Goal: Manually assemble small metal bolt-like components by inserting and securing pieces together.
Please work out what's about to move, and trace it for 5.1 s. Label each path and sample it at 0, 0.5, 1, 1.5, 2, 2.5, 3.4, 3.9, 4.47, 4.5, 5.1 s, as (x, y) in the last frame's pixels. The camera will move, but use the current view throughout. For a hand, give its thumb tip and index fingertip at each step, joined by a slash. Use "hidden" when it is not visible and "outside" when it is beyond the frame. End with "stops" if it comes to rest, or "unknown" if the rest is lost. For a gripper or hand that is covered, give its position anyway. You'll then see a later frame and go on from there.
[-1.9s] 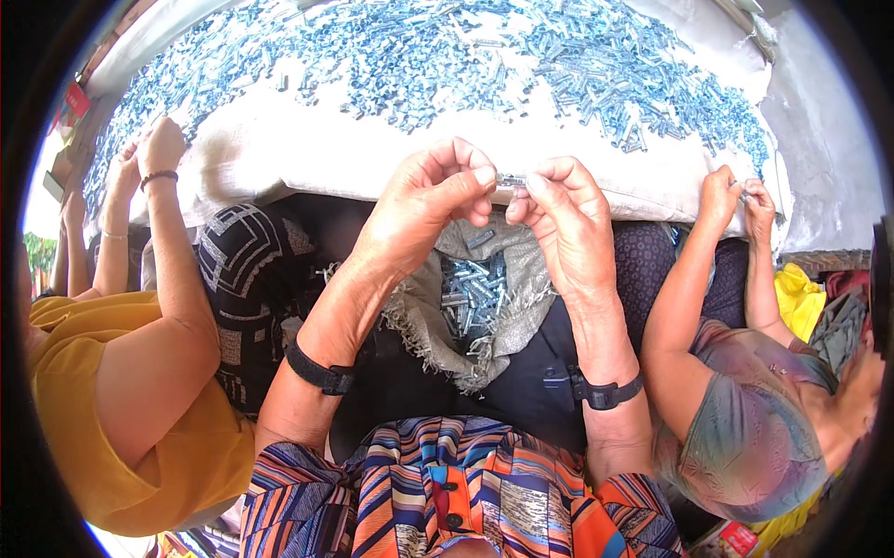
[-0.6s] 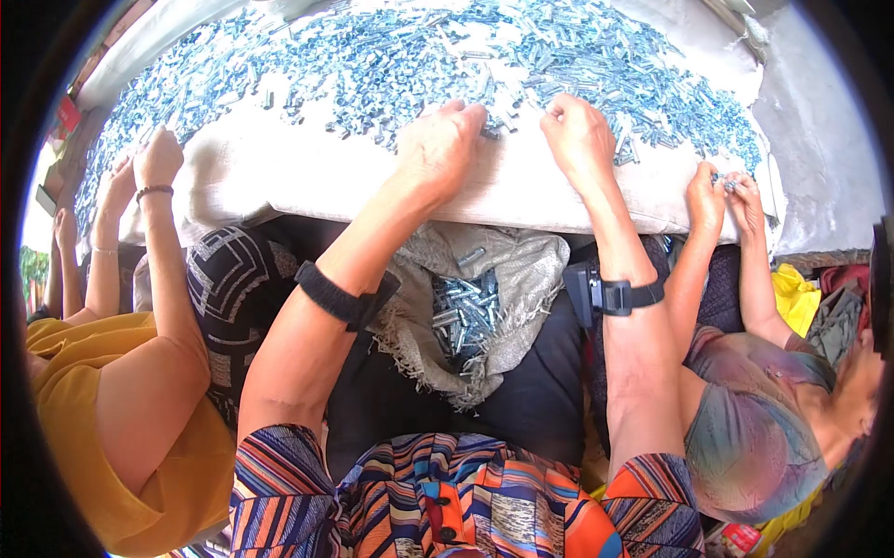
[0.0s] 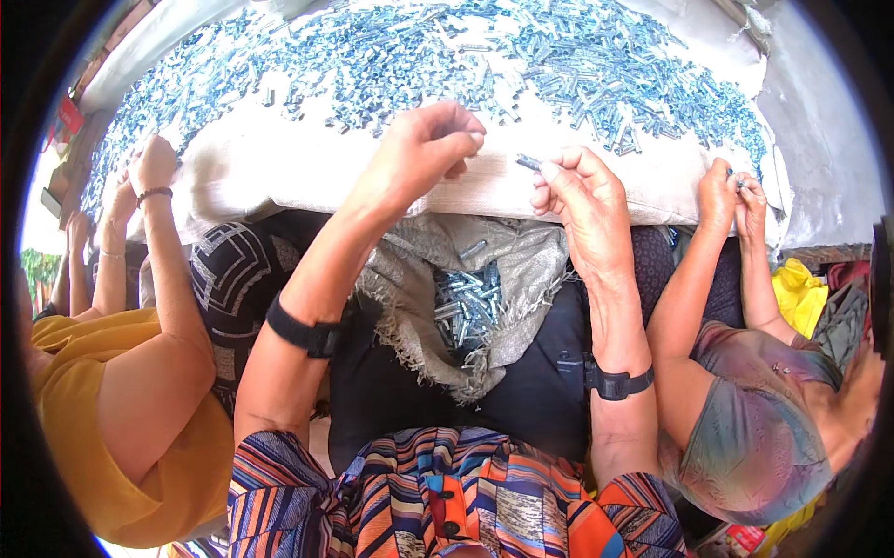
metal anchor sleeve: (529, 163) (500, 194) (495, 227) hidden hidden hidden hidden hidden hidden hidden hidden
small metal cone nut: hidden (484, 190) (484, 223) hidden hidden hidden hidden hidden hidden hidden hidden
metal anchor sleeve: hidden hidden hidden hidden hidden (550, 109) (491, 252) hidden hidden hidden hidden
small metal cone nut: hidden hidden hidden hidden hidden (468, 121) (479, 252) hidden hidden hidden hidden
metal anchor sleeve: hidden hidden hidden hidden hidden hidden hidden hidden (507, 100) (508, 98) (497, 173)
left hand: (479, 140)/(476, 142) (469, 188)/(479, 182) (475, 221)/(467, 223) (453, 236)/(450, 229) (487, 120)/(478, 110) (461, 128)/(457, 125) (476, 259)/(475, 249) (442, 204)/(437, 200) (466, 116)/(458, 107) (468, 114)/(460, 105) (459, 166)/(470, 162)
right hand: (551, 167)/(545, 168) (523, 198)/(520, 196) (521, 223)/(515, 226) (509, 243)/(501, 243) (573, 106)/(568, 96) (567, 121)/(567, 105) (508, 248)/(503, 250) (525, 202)/(518, 191) (518, 112)/(528, 107) (519, 112)/(528, 106) (515, 178)/(507, 174)

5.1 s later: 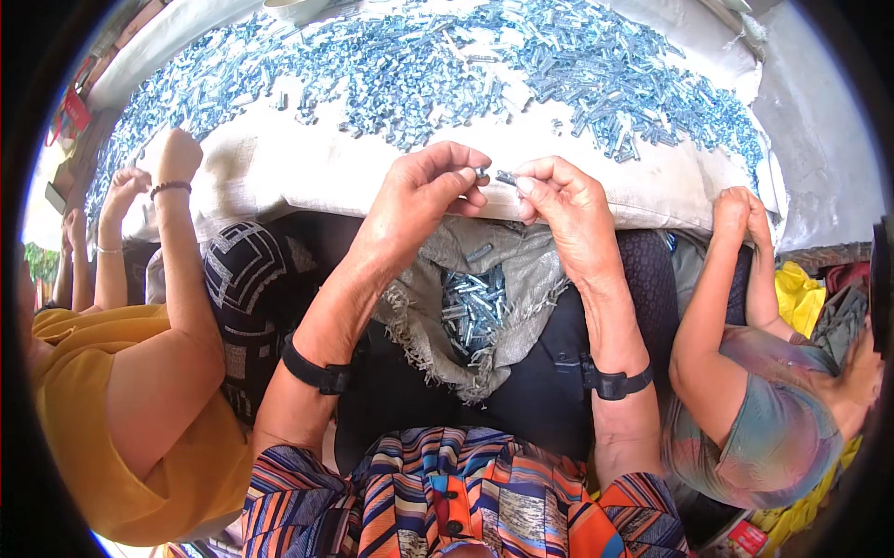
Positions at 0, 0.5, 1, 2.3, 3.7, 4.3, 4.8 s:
metal anchor sleeve: (507, 179) (499, 215) (494, 216) (491, 258) hidden hidden hidden
small metal cone nut: (481, 173) (485, 212) (481, 213) (484, 256) hidden hidden hidden
metal anchor sleeve: hidden hidden hidden hidden (521, 104) (470, 189) (479, 216)
small metal cone nut: hidden hidden hidden hidden hidden (443, 185) (462, 216)
left hand: (472, 171)/(482, 168) (478, 206)/(475, 209) (467, 207)/(475, 207) (480, 249)/(476, 252) (404, 151)/(401, 141) (430, 182)/(443, 177) (454, 220)/(459, 215)
right hand: (524, 183)/(517, 179) (517, 216)/(511, 217) (512, 221)/(511, 221) (509, 256)/(498, 258) (531, 114)/(539, 108) (497, 192)/(489, 186) (505, 211)/(502, 214)

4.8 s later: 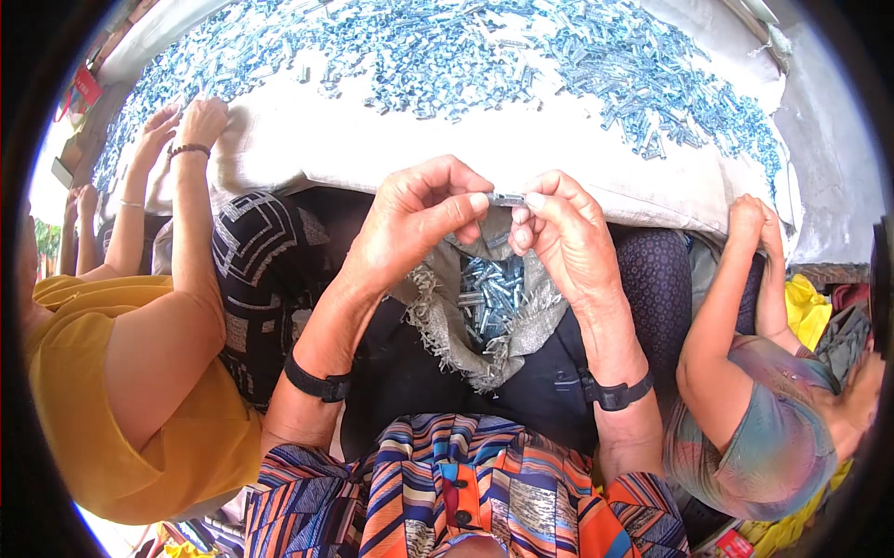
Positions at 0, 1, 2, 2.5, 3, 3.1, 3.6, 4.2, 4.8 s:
metal anchor sleeve: (508, 199) (501, 273) hidden hidden hidden hidden hidden hidden hidden
small metal cone nut: (492, 198) (484, 281) hidden hidden hidden hidden hidden hidden hidden
metal anchor sleeve: hidden hidden (540, 108) (491, 162) (501, 176) (499, 180) (496, 238) hidden hidden
small metal cone nut: hidden hidden hidden (475, 153) (485, 178) (484, 182) (489, 243) hidden hidden
left hand: (483, 202)/(488, 197) (452, 151)/(445, 140) (456, 110)/(450, 103) (465, 149)/(468, 144) (473, 178)/(476, 171) (471, 182)/(474, 175) (493, 251)/(479, 231) (444, 123)/(440, 114) (440, 126)/(430, 117)
right hand: (534, 196)/(531, 199) (524, 253)/(518, 264) (553, 102)/(552, 89) (505, 172)/(499, 150) (528, 162)/(524, 166) (525, 169)/(522, 173) (518, 214)/(513, 226) (546, 100)/(552, 102) (532, 81)/(533, 59)

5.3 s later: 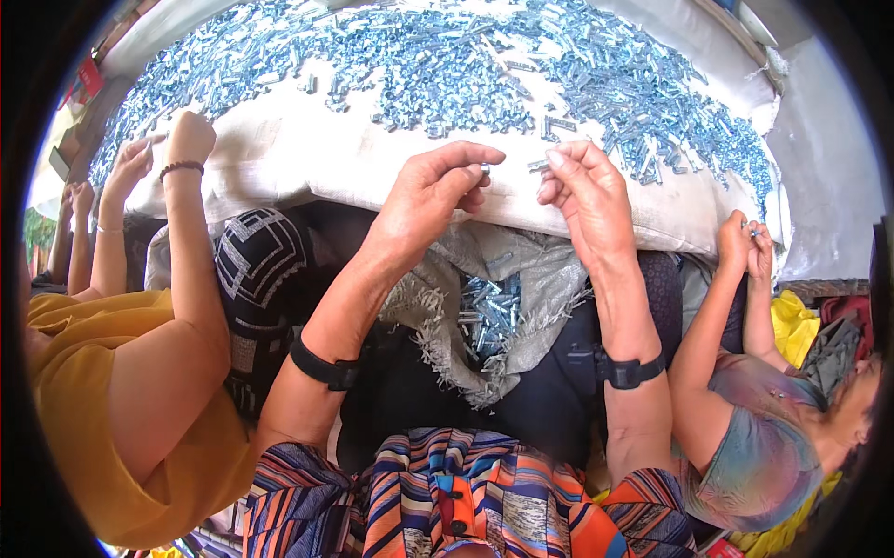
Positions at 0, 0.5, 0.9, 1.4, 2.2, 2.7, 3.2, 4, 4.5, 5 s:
metal anchor sleeve: (539, 166) (513, 200) (510, 211) (506, 273) hidden hidden hidden hidden hidden hidden
small metal cone nut: (485, 170) (495, 199) (495, 210) (500, 277) hidden hidden hidden hidden hidden hidden
metal anchor sleeve: hidden hidden hidden hidden (522, 74) (540, 124) (513, 175) (508, 229) (511, 248) hidden
small metal cone nut: hidden hidden hidden hidden hidden (485, 130) (487, 161) (490, 226) (499, 247) hidden
left hand: (480, 172)/(498, 165) (495, 203)/(499, 189) (490, 211)/(491, 203) (504, 291)/(495, 269) (487, 130)/(487, 126) (479, 137)/(477, 133) (465, 163)/(458, 160) (482, 223)/(487, 217) (493, 246)/(490, 241) (467, 265)/(465, 257)
right hand: (558, 159)/(555, 159) (537, 195)/(534, 193) (536, 204)/(529, 205) (524, 253)/(521, 266) (536, 84)/(535, 82) (545, 134)/(541, 115) (521, 172)/(517, 154) (540, 221)/(535, 222) (542, 245)/(537, 247) (521, 285)/(522, 291)

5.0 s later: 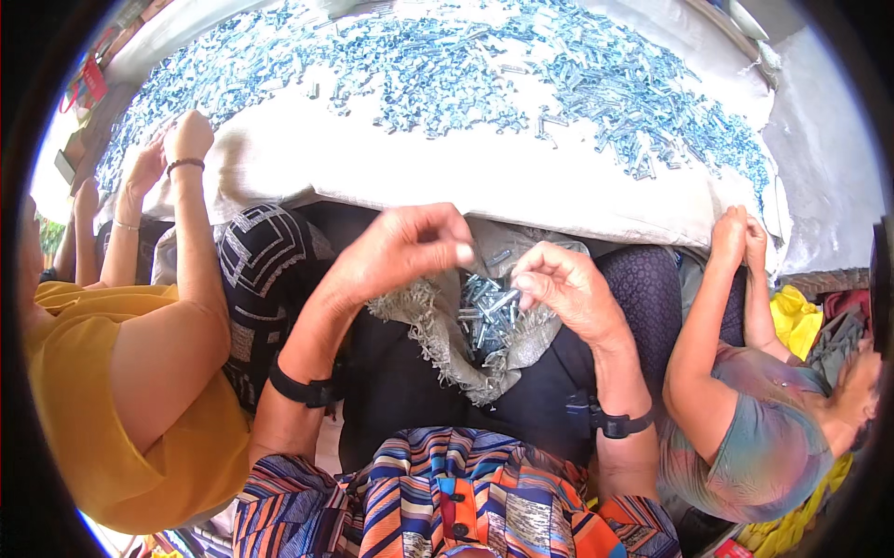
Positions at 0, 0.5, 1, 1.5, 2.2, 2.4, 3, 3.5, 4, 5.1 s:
metal anchor sleeve: hidden hidden (543, 129) (509, 197) (526, 217) (514, 219) (504, 270) hidden hidden hidden
small metal cone nut: hidden hidden hidden (492, 191) (501, 213) (500, 218) (499, 273) hidden hidden hidden
left hand: (465, 258)/(463, 251) (430, 138)/(419, 132) (427, 138)/(417, 134) (480, 189)/(487, 184) (495, 212)/(499, 204) (491, 220)/(494, 212) (497, 281)/(499, 268) (480, 146)/(476, 133) (494, 131)/(487, 123) (489, 218)/(490, 220)
right hand: (518, 277)/(519, 284) (552, 139)/(560, 134) (548, 134)/(554, 131) (531, 199)/(523, 199) (552, 208)/(549, 210) (542, 212)/(535, 215) (525, 249)/(517, 263) (578, 160)/(582, 157) (573, 121)/(573, 113) (531, 236)/(529, 226)

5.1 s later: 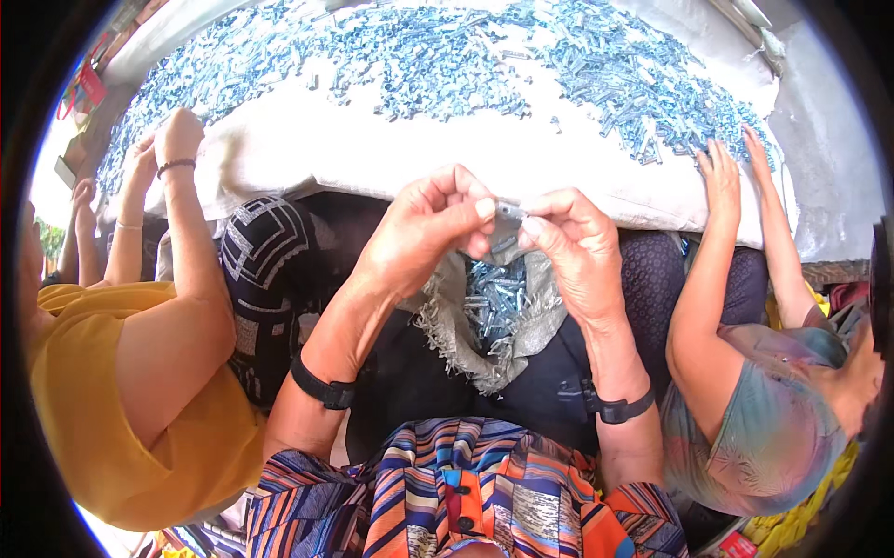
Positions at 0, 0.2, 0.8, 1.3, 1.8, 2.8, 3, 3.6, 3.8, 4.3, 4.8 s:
metal anchor sleeve: (513, 213) (510, 252) hidden hidden hidden hidden hidden hidden hidden hidden hidden
small metal cone nut: (496, 208) (499, 253) hidden hidden hidden hidden hidden hidden hidden hidden hidden
metal anchor sleeve: hidden hidden hidden hidden (535, 108) (489, 199) (490, 203) (497, 248) (501, 242) hidden hidden
small metal cone nut: hidden hidden hidden hidden hidden (476, 196) (478, 200) (491, 244) (494, 240) hidden hidden
left hand: (487, 205)/(488, 206) (492, 247)/(499, 238) (487, 121)/(490, 112) (506, 105)/(506, 107) (474, 138)/(465, 135) (464, 188)/(475, 188) (469, 192)/(475, 196) (483, 233)/(491, 235) (489, 222)/(493, 216) (444, 129)/(432, 123) (428, 129)/(420, 124)
right hand: (530, 222)/(528, 212) (534, 247)/(525, 244) (570, 104)/(569, 101) (563, 93)/(562, 89) (535, 119)/(540, 118) unknown

